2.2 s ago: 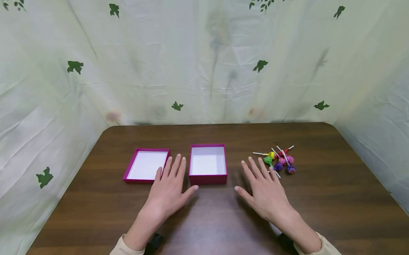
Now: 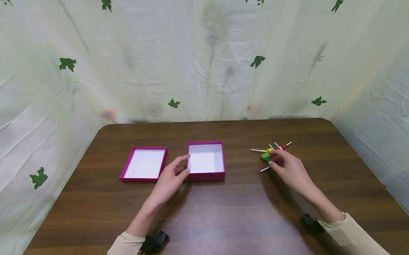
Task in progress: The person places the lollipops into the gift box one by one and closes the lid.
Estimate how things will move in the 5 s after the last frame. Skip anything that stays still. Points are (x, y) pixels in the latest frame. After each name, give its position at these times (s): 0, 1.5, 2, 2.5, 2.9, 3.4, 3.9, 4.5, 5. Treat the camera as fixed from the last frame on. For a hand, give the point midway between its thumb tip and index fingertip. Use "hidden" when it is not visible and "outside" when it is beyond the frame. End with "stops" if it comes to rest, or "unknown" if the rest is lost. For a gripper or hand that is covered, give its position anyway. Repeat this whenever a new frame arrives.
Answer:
green lollipop: (266, 157) (259, 157) (258, 154) (257, 150) (252, 149) (243, 148) (234, 145) (220, 146) (206, 146)
right hand: (263, 159) (252, 158) (250, 155) (250, 152) (244, 151) (235, 149) (226, 147) (213, 147) (199, 147)

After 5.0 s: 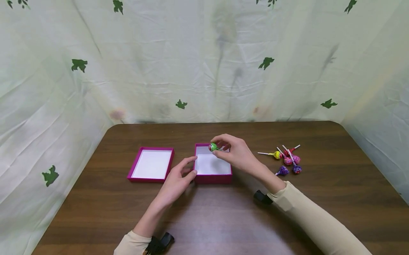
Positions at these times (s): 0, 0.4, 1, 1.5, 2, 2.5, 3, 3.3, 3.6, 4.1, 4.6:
green lollipop: (213, 147) (207, 152) (201, 156) stops
right hand: (206, 148) (200, 153) (195, 157) (194, 157) (195, 156) (198, 152) (210, 150) (226, 152) (245, 156) (266, 163) (277, 168)

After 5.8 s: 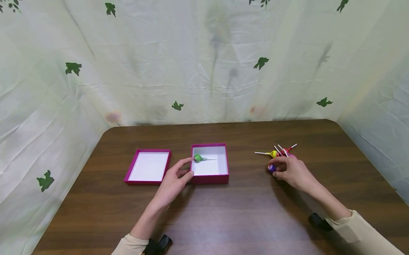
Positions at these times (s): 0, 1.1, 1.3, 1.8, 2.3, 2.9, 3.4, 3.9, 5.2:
purple lollipop: (272, 169) (267, 168) (265, 167) (258, 163) (246, 158) (232, 155) (219, 152) (204, 154) (197, 161)
right hand: (264, 169) (258, 170) (256, 169) (249, 165) (238, 161) (224, 156) (212, 154) (198, 156) (192, 163)

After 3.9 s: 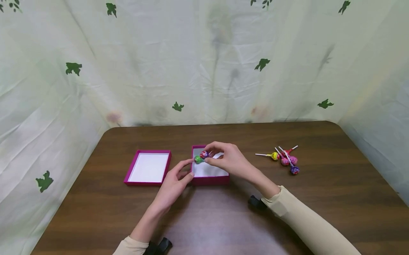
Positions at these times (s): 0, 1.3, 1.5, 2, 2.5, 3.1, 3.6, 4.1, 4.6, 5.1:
purple lollipop: (204, 155) (197, 162) stops
right hand: (199, 157) (192, 164) (192, 165) (194, 163) (195, 163) (203, 164) (224, 165) (254, 166) (277, 168) (285, 168)

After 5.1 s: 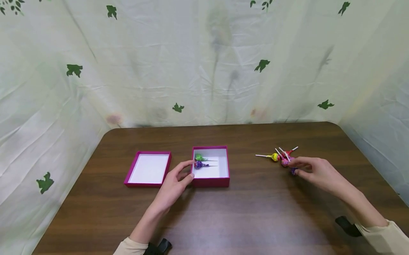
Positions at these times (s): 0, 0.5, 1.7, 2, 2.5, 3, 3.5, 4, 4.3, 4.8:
purple lollipop: (294, 171) (290, 174) (280, 179) (278, 177) (271, 173) (262, 166) (246, 164) (233, 163) (222, 161) (208, 159)
right hand: (286, 169) (283, 171) (271, 181) (269, 179) (262, 176) (253, 169) (238, 166) (225, 165) (215, 162) (200, 160)

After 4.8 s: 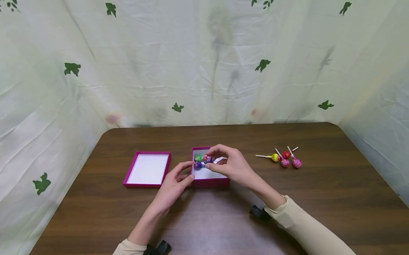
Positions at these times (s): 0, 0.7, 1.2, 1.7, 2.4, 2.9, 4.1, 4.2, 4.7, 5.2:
purple lollipop: (208, 159) (200, 165) (198, 168) (198, 171) stops
right hand: (200, 161) (195, 166) (192, 170) (190, 172) (191, 173) (193, 172) (201, 164) (203, 165) (222, 169) (248, 172)

